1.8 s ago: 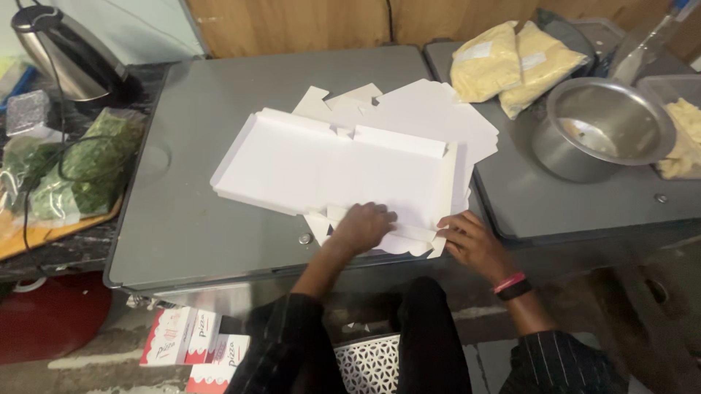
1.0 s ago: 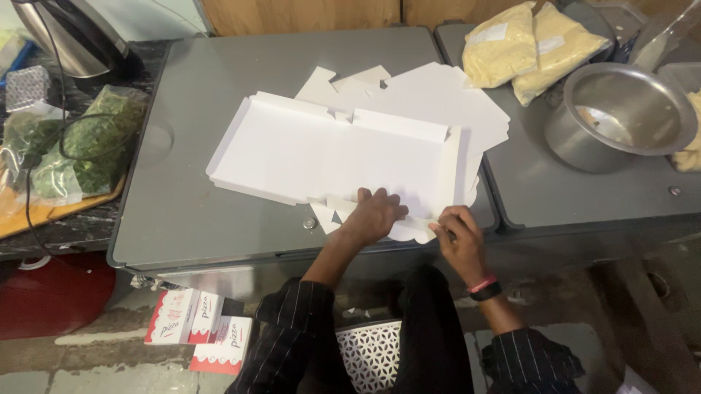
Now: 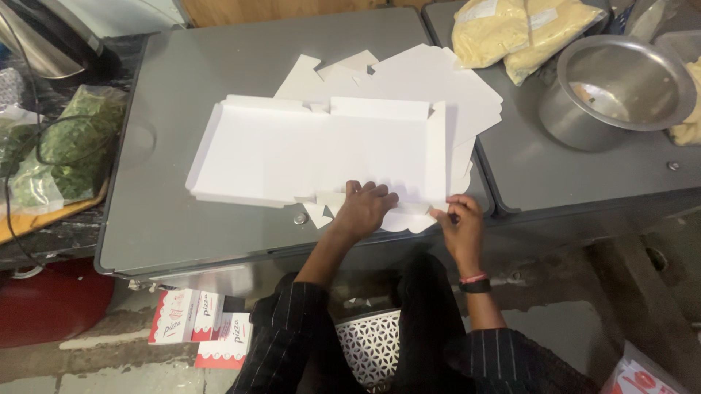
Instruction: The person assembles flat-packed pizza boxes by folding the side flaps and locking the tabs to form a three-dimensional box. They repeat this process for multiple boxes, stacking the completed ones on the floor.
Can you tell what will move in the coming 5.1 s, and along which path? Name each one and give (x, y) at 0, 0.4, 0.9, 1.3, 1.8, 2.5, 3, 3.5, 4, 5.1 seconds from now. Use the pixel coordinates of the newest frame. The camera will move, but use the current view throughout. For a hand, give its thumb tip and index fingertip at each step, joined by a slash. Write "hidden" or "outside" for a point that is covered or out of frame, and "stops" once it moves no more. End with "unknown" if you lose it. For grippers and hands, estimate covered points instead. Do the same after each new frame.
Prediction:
white and red cardboard pizza box: (320, 155) (317, 156) (315, 155) (319, 163) (321, 159) (322, 159) (321, 164) (305, 163) (312, 162) (318, 176)
left hand: (387, 202)/(394, 203) (386, 202)/(393, 208) (386, 203)/(391, 207) (366, 235)/(365, 235) (361, 240)/(353, 239) (360, 237)/(356, 235) (375, 237)/(375, 233) (373, 228)/(371, 228) (372, 230)/(371, 231) (424, 184)/(418, 179)
right hand: (430, 211)/(445, 217) (428, 212)/(456, 208) (426, 216)/(448, 204) (440, 169)/(447, 172) (446, 185)/(446, 180) (466, 193)/(468, 192) (406, 254)/(412, 253) (399, 243)/(400, 243) (391, 238)/(395, 240) (454, 200)/(461, 200)

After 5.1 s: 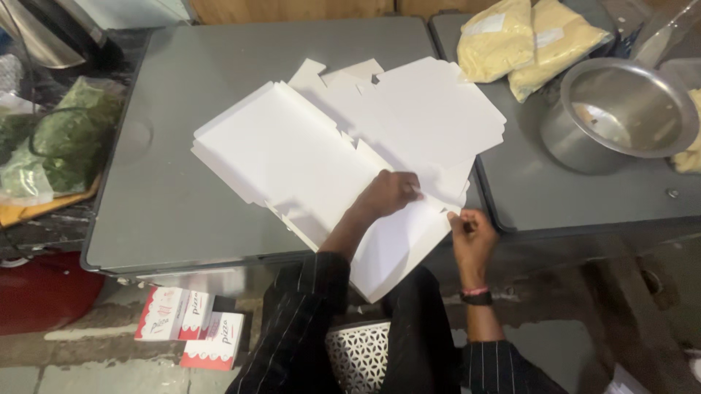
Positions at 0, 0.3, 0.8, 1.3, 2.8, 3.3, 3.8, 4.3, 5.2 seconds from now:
white and red cardboard pizza box: (315, 181) (314, 180) (315, 180) (319, 176) (316, 167) (384, 184) (387, 211) (395, 231) (408, 278)
left hand: (421, 196)/(416, 190) (411, 192)/(412, 190) (416, 199)/(415, 195) (420, 199)/(419, 195) (302, 227)/(291, 208) (293, 228)/(306, 175) (328, 320)/(342, 338) (335, 311)/(336, 304) (348, 278)/(348, 271)
right hand: (451, 214)/(458, 214) (451, 218)/(457, 219) (444, 215)/(449, 213) (441, 210)/(441, 205) (308, 288)/(311, 276) (411, 199)/(416, 198) (410, 261)/(419, 251) (414, 289)/(413, 288) (416, 287)/(422, 275)

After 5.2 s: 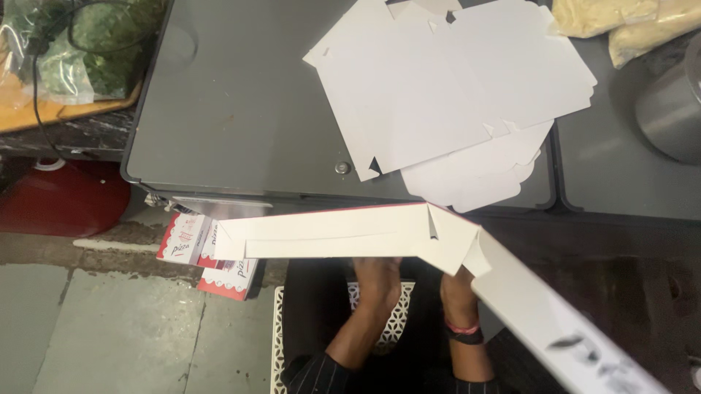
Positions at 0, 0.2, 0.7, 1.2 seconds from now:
white and red cardboard pizza box: (444, 243) (450, 271) (524, 246) (419, 255)
left hand: (382, 233)/(382, 226) (388, 247)/(396, 238) (397, 260)/(401, 243) (348, 263)/(369, 252)
right hand: (449, 253)/(457, 243) (447, 262)/(452, 250) (457, 245)/(463, 230) (537, 345)/(596, 255)

